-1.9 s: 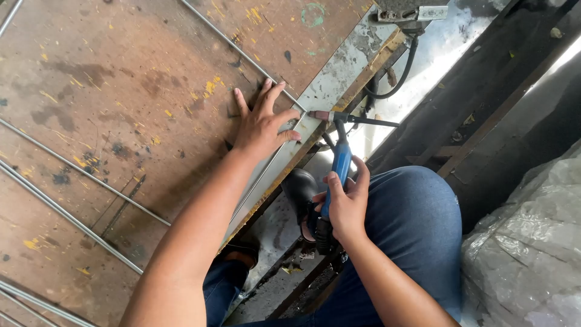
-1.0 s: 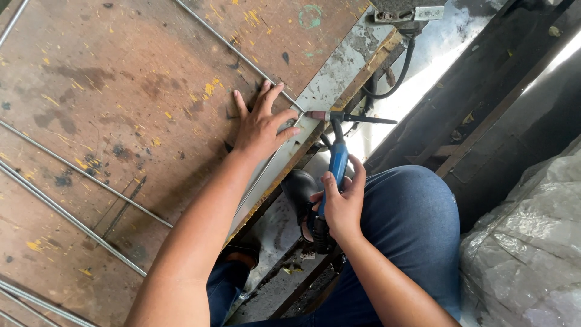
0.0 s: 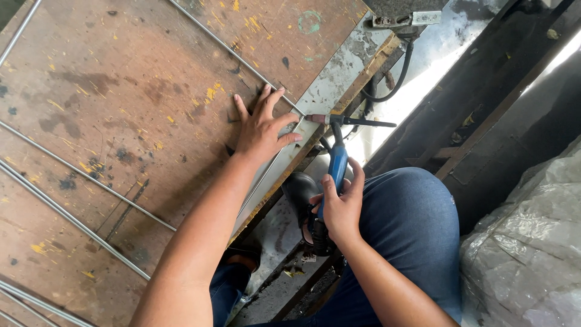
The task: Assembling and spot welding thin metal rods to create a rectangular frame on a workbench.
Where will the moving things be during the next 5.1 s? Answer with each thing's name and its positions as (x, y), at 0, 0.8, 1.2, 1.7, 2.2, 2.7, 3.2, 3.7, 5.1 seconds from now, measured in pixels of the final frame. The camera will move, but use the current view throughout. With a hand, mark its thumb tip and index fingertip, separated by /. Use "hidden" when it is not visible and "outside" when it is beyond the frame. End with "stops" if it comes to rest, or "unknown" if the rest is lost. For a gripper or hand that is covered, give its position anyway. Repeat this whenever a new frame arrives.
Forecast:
blue-handled welding torch: (337, 168) (336, 169) (336, 169) (343, 167) (339, 167) (347, 30) (311, 38) stops
rectangular metal rod frame: (154, 109) (154, 109) (154, 109) (154, 109) (154, 109) (154, 109) (173, 134) (181, 136) (173, 138)
left hand: (304, 135)/(295, 121) (304, 139)/(292, 114) (302, 140)/(290, 111) (302, 140)/(286, 110) (302, 141)/(285, 112) (190, 221)/(204, 215) (190, 238)/(193, 245) (182, 243)/(185, 253) (191, 243)/(199, 244)
right hand: (328, 176)/(353, 160) (327, 177)/(351, 161) (326, 177)/(350, 160) (334, 176)/(357, 161) (328, 176)/(353, 162) (351, 53)/(364, 21) (290, 162)/(287, 149) (235, 229)/(234, 223) (223, 236)/(230, 220)

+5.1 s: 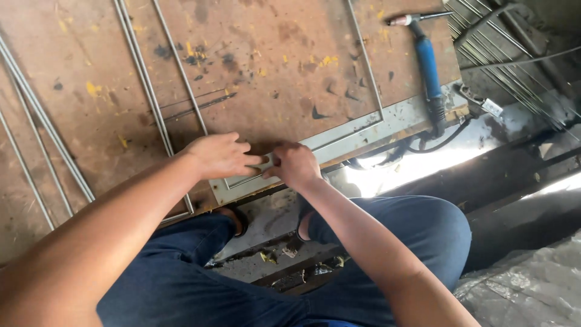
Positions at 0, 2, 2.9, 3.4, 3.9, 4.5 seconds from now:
blue-handled welding torch: (427, 65) (395, 159) (264, 248) (252, 249) (244, 254) (225, 258)
rectangular metal rod frame: (277, 73) (279, 86) (289, 109) (292, 106) (289, 105) (284, 100)
left hand: (238, 165)/(243, 170) (228, 166)/(257, 183) (250, 182)/(270, 164) (244, 134)/(264, 149) (249, 183)/(268, 168) (240, 175)/(260, 177)
right hand: (264, 177)/(278, 166) (395, 185)/(388, 179) (264, 256)/(276, 233) (249, 257)/(267, 237) (240, 259)/(260, 240) (219, 260)/(228, 246)

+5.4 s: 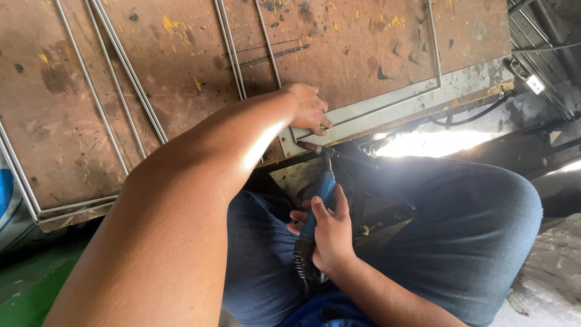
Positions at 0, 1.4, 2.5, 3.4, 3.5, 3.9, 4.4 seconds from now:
blue-handled welding torch: (321, 195) (324, 196) (319, 194) (357, 208) (365, 202) (389, 186) hidden
rectangular metal rod frame: (354, 53) (357, 58) (356, 55) (353, 52) (353, 52) (355, 49) outside
left hand: (312, 134)/(326, 131) (304, 127)/(324, 137) (301, 126)/(320, 139) (305, 124)/(322, 137) (302, 122)/(321, 138) (297, 118)/(324, 123) (278, 69)/(268, 75)
right hand: (316, 199)/(339, 187) (326, 199)/(337, 184) (318, 199)/(333, 186) (361, 209)/(360, 199) (372, 207)/(374, 194) (404, 186)/(400, 173) unknown

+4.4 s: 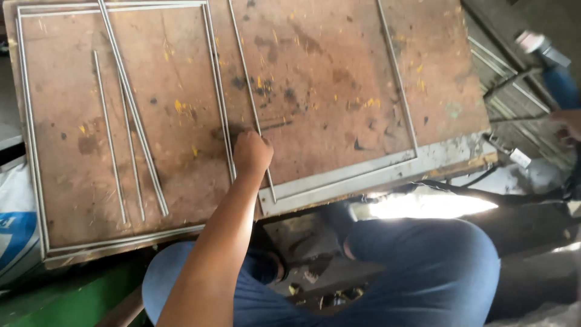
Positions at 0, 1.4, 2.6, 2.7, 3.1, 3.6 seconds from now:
rectangular metal rod frame: (322, 82) outside outside outside outside outside
left hand: (264, 139)/(256, 143) (225, 78)/(235, 74) (226, 72)/(237, 76) (230, 74)/(240, 76) (244, 75)/(252, 78) (229, 67)/(240, 69)

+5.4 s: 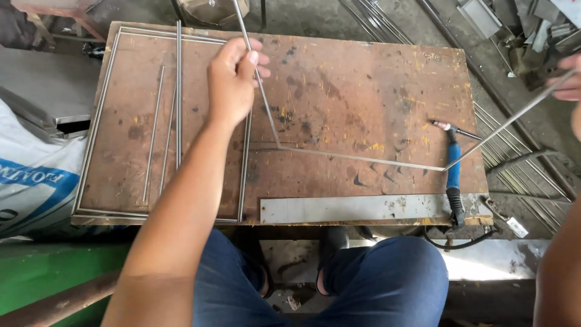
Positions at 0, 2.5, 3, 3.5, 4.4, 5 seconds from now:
rectangular metal rod frame: (390, 82) hidden (351, 118) (331, 114) (187, 127) (178, 126)
long thin metal rod: (178, 109) (163, 125) (188, 129) (197, 96) (98, 86) (270, 114)
long thin metal rod: (181, 109) (167, 124) (191, 128) (203, 96) (100, 85) (278, 115)
short thin metal rod: (153, 134) (139, 137) (176, 131) (185, 117) (242, 132) (271, 139)
short thin metal rod: (169, 134) (187, 145) (198, 117) (211, 123) (253, 131) (279, 136)
left hand: (253, 58)/(262, 52) (173, 153)/(166, 155) (182, 157)/(177, 152) (205, 110)/(208, 106) (114, 112)/(107, 115) (275, 131)/(278, 138)

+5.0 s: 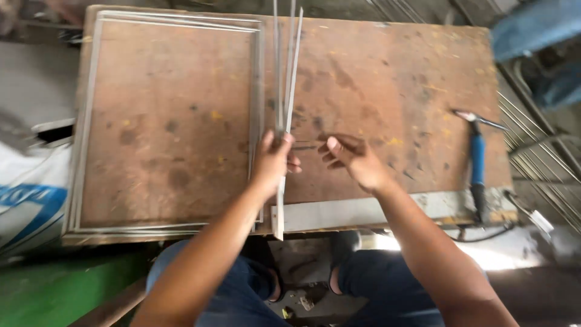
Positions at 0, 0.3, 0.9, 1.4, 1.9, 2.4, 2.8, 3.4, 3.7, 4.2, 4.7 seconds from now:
long thin metal rod: (279, 114) (347, 161) (330, 157) (328, 123) (334, 139) (284, 116) (293, 126) (297, 126) (292, 118) stops
long thin metal rod: (287, 114) (360, 163) (352, 163) stops
short thin metal rod: (283, 145) (352, 180) (326, 188) (311, 146) (318, 154) (336, 165) (336, 165) (354, 153) (456, 147) (479, 138) (462, 149)
short thin metal rod: (288, 136) (359, 176) (363, 181) (430, 149) (484, 153) (393, 177) (363, 165) (369, 141) (465, 125) (491, 130) (463, 135)
left hand: (286, 133)/(289, 140) (357, 178)/(361, 183) (335, 179)/(335, 181) (313, 147)/(311, 142) (318, 157)/(317, 154) (288, 146)/(285, 145) (300, 161)/(291, 155) (295, 190)/(289, 178) (284, 181)/(286, 165) (346, 199)/(335, 188) (353, 193)/(343, 190)
right hand: (327, 139)/(322, 137) (369, 171)/(363, 171) (362, 189)/(367, 189) (429, 157)/(424, 152) (480, 153)/(475, 148) (383, 176)/(382, 179) (350, 161)/(355, 168) (362, 146)/(360, 148) (466, 119)/(456, 128) (480, 148)/(472, 153) (462, 153)/(458, 154)

